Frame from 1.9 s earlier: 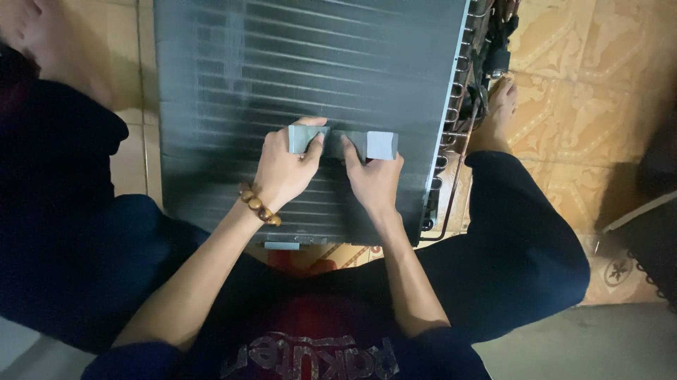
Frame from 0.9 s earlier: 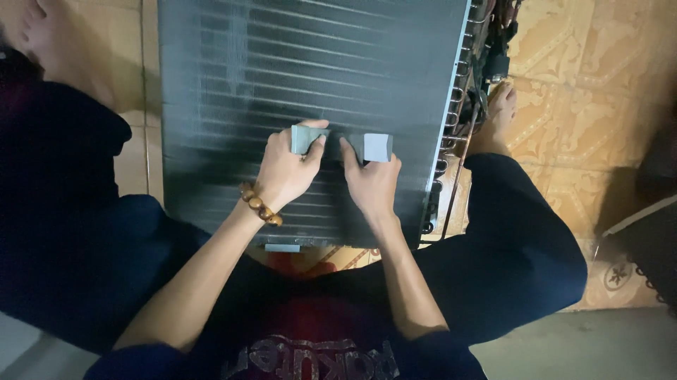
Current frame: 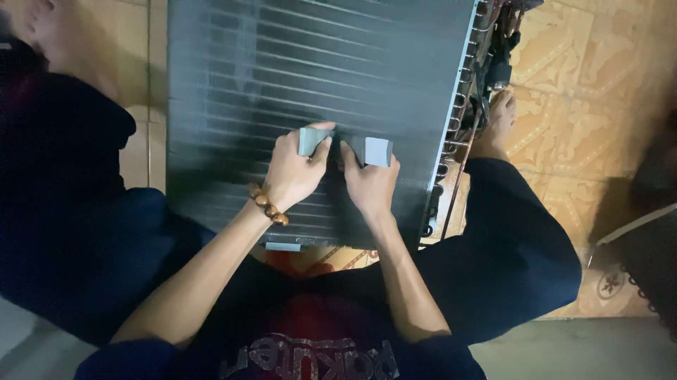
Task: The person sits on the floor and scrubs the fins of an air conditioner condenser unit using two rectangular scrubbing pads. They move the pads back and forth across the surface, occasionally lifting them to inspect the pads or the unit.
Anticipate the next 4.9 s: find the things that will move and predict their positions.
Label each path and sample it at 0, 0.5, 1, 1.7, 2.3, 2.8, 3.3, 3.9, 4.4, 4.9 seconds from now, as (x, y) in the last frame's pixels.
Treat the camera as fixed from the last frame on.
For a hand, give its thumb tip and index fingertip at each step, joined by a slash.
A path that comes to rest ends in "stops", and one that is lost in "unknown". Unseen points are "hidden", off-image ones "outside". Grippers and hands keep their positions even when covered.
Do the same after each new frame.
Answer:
gray-green rectangular scraper pad: (314, 141) (314, 137) (299, 136) (301, 138) (302, 137) (304, 138) (302, 136) (309, 137) (295, 131) (311, 134)
gray scraper pad with white end: (369, 151) (371, 148) (378, 147) (362, 150) (360, 151) (359, 151) (357, 150) (351, 151) (386, 149) (367, 148)
left hand: (327, 142)/(334, 126) (328, 133)/(335, 114) (309, 136)/(320, 116) (313, 137)/(319, 121) (315, 138)/(321, 120) (314, 141)/(320, 125) (319, 137)/(320, 124) (324, 140)/(329, 126) (312, 132)/(317, 113) (322, 136)/(326, 120)
right hand: (345, 144)/(351, 148) (349, 138)/(355, 146) (355, 140)/(368, 130) (338, 146)/(350, 133) (336, 144)/(348, 137) (338, 142)/(347, 144) (334, 140)/(345, 150) (333, 137)/(340, 160) (365, 144)/(375, 132) (347, 141)/(359, 142)

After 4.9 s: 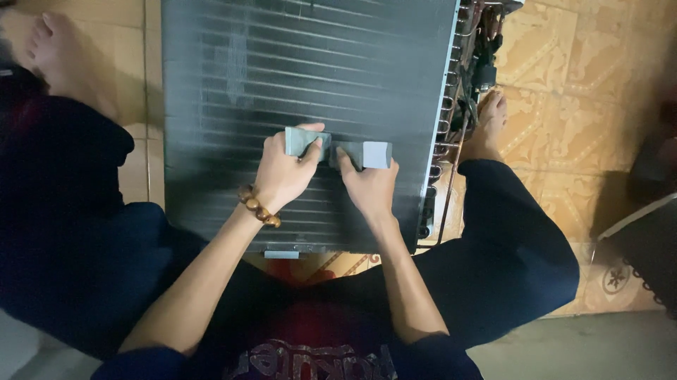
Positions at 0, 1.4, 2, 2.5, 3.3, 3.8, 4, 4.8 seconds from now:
left hand: (317, 144)/(321, 128) (318, 144)/(321, 128) (319, 145)/(322, 129) (320, 145)/(322, 130) (317, 148)/(321, 135) (320, 152)/(322, 143) (314, 148)/(319, 132) (309, 143)/(318, 128)
right hand: (342, 148)/(354, 148) (339, 146)/(349, 153) (339, 146)/(346, 151) (335, 148)/(344, 150) (335, 148)/(341, 161) (339, 151)/(345, 166) (338, 154)/(344, 170) (348, 141)/(351, 159)

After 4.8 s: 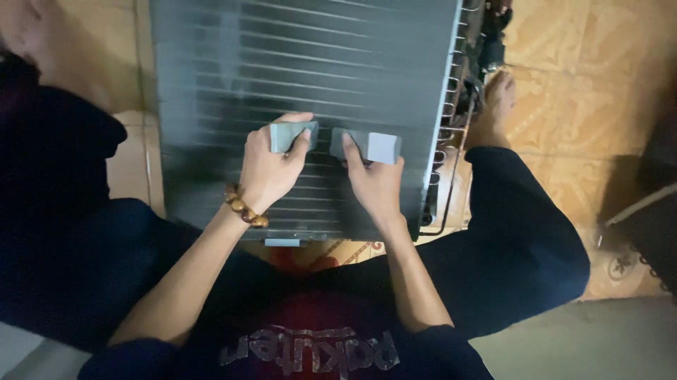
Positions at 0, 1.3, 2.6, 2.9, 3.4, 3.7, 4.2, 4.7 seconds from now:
gray-green rectangular scraper pad: (293, 136) (275, 151) (280, 149) (280, 149) (284, 150) (284, 153) (281, 150) (278, 152)
gray scraper pad with white end: (366, 146) (346, 166) (340, 161) (339, 162) (338, 161) (337, 163) (336, 162) (341, 165)
left hand: (305, 135)/(314, 118) (290, 153)/(295, 138) (294, 151)/(297, 133) (294, 148)/(297, 131) (296, 150)/(299, 132) (295, 151)/(300, 134) stops
right hand: (346, 133)/(349, 152) (317, 176)/(331, 148) (313, 172)/(323, 144) (314, 173)/(322, 144) (313, 173)/(322, 144) stops

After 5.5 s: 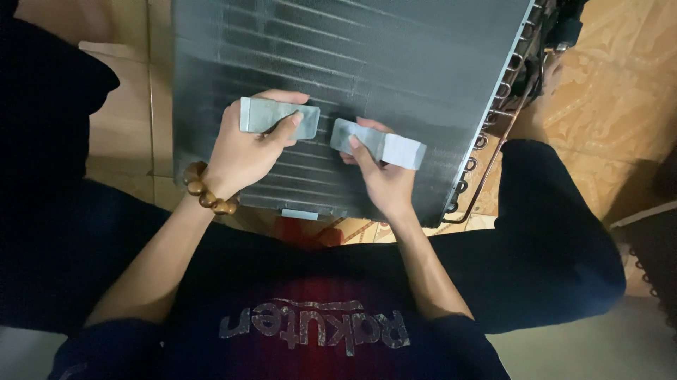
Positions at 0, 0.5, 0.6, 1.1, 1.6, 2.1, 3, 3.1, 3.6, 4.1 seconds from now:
gray-green rectangular scraper pad: (278, 118) (287, 128) (287, 128) (293, 133) (293, 131) (293, 131) (293, 129) (294, 128) stops
gray scraper pad with white end: (378, 145) (364, 150) (363, 152) (356, 159) (352, 163) (351, 165) (344, 155) (339, 157) (337, 161) (349, 192)
left hand: (299, 119)/(307, 100) (303, 134)/(310, 114) (303, 133)/(310, 114) (310, 137)/(319, 117) (309, 133)/(318, 116) (306, 129)/(320, 114) (310, 130)/(320, 111) (308, 129)/(323, 109) (310, 126)/(323, 109) (313, 124)/(324, 105)
right hand: (353, 142)/(358, 120) (337, 150)/(342, 132) (335, 153)/(341, 135) (334, 157)/(339, 138) (332, 159)/(336, 140) (331, 159)/(334, 141) (331, 151)/(332, 138) (327, 150)/(328, 140) (328, 155)/(328, 149) (329, 191)/(329, 185)

